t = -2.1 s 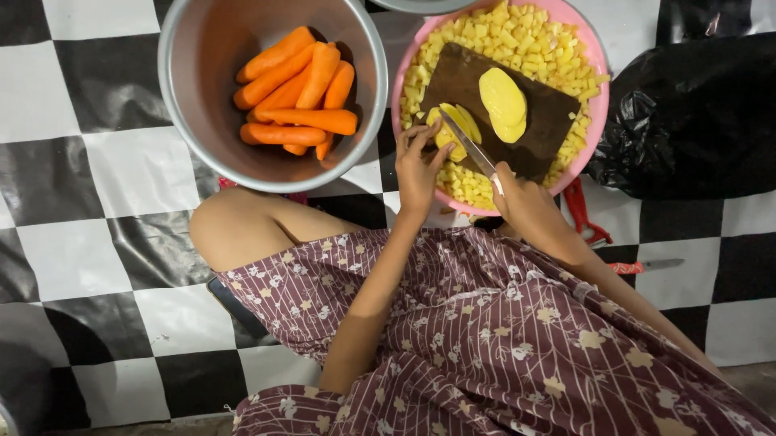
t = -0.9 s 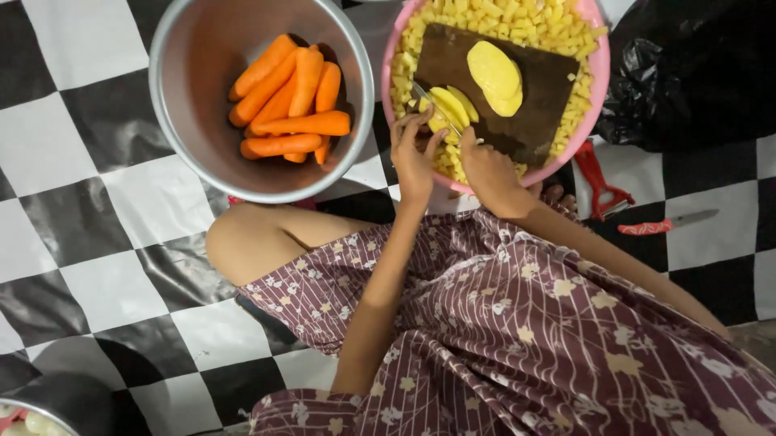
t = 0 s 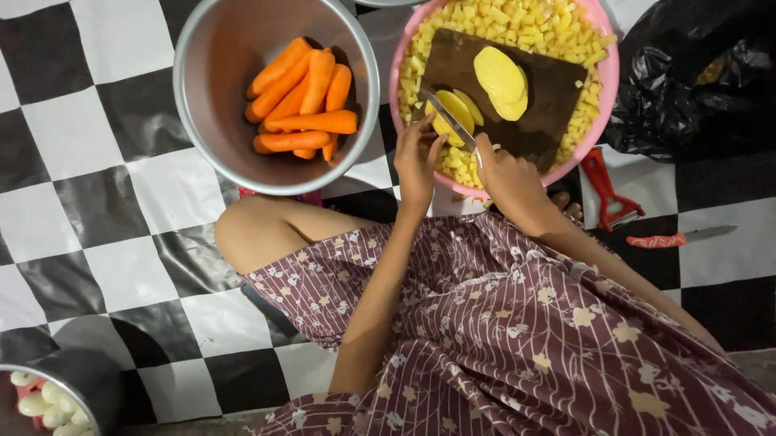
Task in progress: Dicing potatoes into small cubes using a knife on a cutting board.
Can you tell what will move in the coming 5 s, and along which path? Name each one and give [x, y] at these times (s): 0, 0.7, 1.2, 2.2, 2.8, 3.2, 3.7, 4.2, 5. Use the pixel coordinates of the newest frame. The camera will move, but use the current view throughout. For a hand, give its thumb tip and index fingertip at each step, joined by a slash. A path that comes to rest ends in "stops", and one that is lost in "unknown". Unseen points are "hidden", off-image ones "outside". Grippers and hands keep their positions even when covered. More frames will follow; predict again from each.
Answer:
white-handled kitchen knife: [462, 133] [462, 134] [458, 128] [536, 98] [542, 113] [538, 123] [519, 114] [520, 116] [508, 127]
potato slices cut into cubes: [452, 114] [457, 115] [460, 112] [469, 116] [466, 122] [465, 125] [473, 118] [473, 115] [472, 110]
left hand: [447, 133]/[433, 112] [452, 136]/[440, 117] [455, 135]/[441, 117] [454, 111]/[482, 96] [434, 129]/[482, 99] [441, 131]/[471, 107] [461, 136]/[467, 100] [466, 131]/[467, 97] [470, 130]/[461, 98]
right hand: [483, 165]/[482, 143] [485, 168]/[482, 156] [478, 162]/[474, 151] [534, 137]/[550, 116] [545, 152]/[562, 131] [540, 156]/[555, 141] [524, 147]/[535, 132] [528, 151]/[539, 140] [521, 167]/[522, 141]

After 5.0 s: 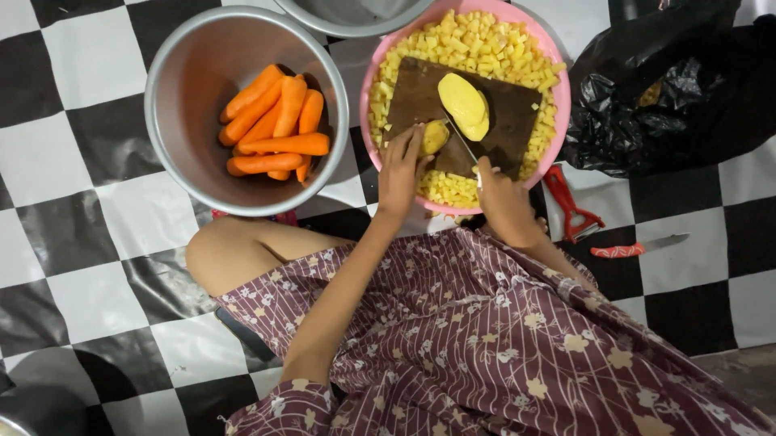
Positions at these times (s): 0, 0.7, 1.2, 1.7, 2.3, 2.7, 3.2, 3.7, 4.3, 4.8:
white-handled kitchen knife: [469, 151] [471, 153] [465, 163] [457, 156] [452, 160] [460, 156] [449, 161] [448, 164] [446, 163] [441, 167]
left hand: [432, 156]/[422, 126] [428, 154]/[416, 124] [430, 153]/[421, 136] [435, 144]/[422, 139] [437, 154]/[422, 146] [435, 153]/[419, 145] [435, 148]/[420, 140] [420, 160]/[411, 148] stops
right hand: [483, 190]/[483, 165] [489, 199]/[489, 172] [479, 206]/[482, 180] [473, 192]/[473, 174] [465, 199]/[465, 181] [475, 196]/[477, 173] [462, 201]/[463, 180] [459, 205]/[462, 181] [461, 201]/[464, 178] [455, 213]/[459, 195]

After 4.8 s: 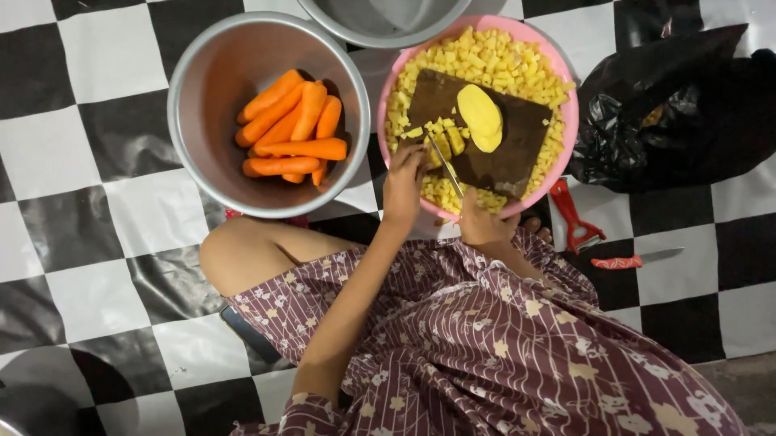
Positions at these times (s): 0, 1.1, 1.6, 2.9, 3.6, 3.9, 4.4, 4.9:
white-handled kitchen knife: [451, 173] [448, 175] [448, 178] [443, 178] [444, 185] [464, 170] [481, 184] [483, 185]
left hand: [431, 162]/[426, 156] [428, 167]/[425, 156] [430, 167]/[425, 160] [419, 167]/[411, 157] [423, 167]/[415, 159] [429, 163]/[418, 147] [478, 157]/[471, 146] [438, 143]/[461, 134]
right hand: [463, 217]/[467, 201] [467, 210]/[463, 202] [462, 215]/[466, 190] [459, 217]/[463, 199] [456, 209]/[461, 194] [472, 204]/[482, 184] [483, 223]/[495, 203] [497, 228]/[503, 208]

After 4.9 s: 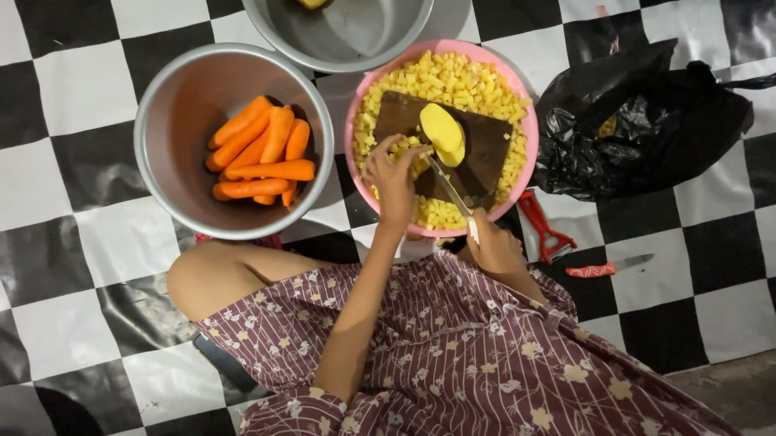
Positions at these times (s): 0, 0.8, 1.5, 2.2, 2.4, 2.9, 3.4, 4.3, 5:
white-handled kitchen knife: [455, 196] [451, 191] [487, 182] [509, 193] [515, 193] [521, 194] [530, 191] [525, 187] [516, 192]
potato slices cut into cubes: [410, 157] [421, 150] [416, 154] [418, 148] [417, 142] [398, 21] [352, 34] stops
left hand: [407, 159]/[427, 149] [425, 160]/[442, 151] [445, 169]/[432, 139] [426, 154]/[419, 131] [433, 144]/[424, 131] [421, 18]/[412, 9] outside [419, 126]/[399, 105] [445, 162]/[431, 144]
right hand: [471, 237]/[475, 217] [472, 233]/[475, 212] [488, 230]/[501, 205] [499, 231]/[515, 213] [504, 232]/[517, 218] [514, 233]/[525, 219] [521, 229]/[533, 220] [509, 221]/[525, 211] [506, 232]/[522, 221]

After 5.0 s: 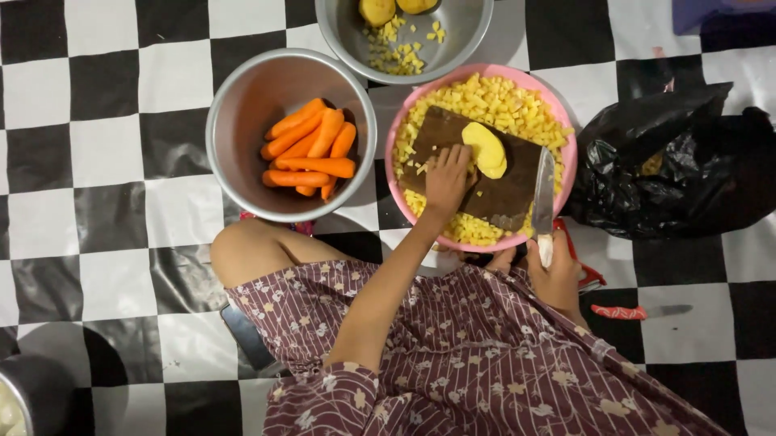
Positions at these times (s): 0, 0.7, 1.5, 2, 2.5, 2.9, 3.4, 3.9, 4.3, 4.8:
white-handled kitchen knife: [543, 206] [554, 210] [548, 209] [546, 208] [544, 199] [548, 196] [543, 181] [509, 182] [517, 178] [515, 179]
stack of large oval potato slices: [485, 150] [485, 150] [485, 150] [485, 150] [484, 156] [490, 148] [499, 178] [490, 178] stops
handful of potato cubes: [458, 170] outside hidden hidden hidden hidden hidden hidden hidden hidden
left hand: [478, 173]/[467, 154] [443, 12]/outside [440, 19]/[418, 2] [452, 30]/outside [463, 161]/[497, 151] [467, 161]/[510, 141] [499, 211]/[497, 161] [497, 215]/[477, 161] [485, 209]/[491, 155] [492, 210]/[475, 164]
right hand: [529, 244]/[546, 235] [539, 247]/[554, 240] [531, 244]/[547, 233] [525, 238]/[544, 233] [526, 230]/[545, 221] [528, 228]/[542, 227] [547, 214]/[556, 207] [510, 225]/[520, 205] [516, 214]/[526, 203] [515, 215]/[524, 202]

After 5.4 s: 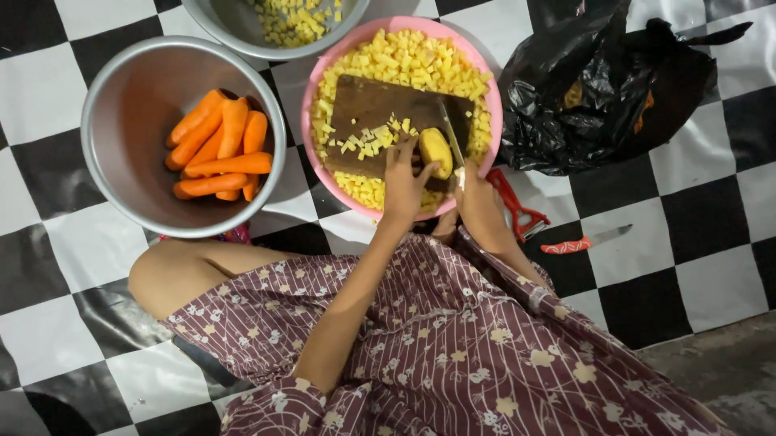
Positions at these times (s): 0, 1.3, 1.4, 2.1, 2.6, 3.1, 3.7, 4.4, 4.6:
white-handled kitchen knife: [453, 143] [442, 149] [444, 148] [441, 148] [439, 153] [439, 156] stops
right hand: [460, 191]/[466, 169] [446, 202]/[457, 175] [447, 202]/[460, 178] [444, 194]/[454, 165] [432, 217]/[439, 220] [452, 204]/[455, 186] [437, 194]/[450, 186] [442, 203]/[452, 190] [449, 202]/[455, 185]

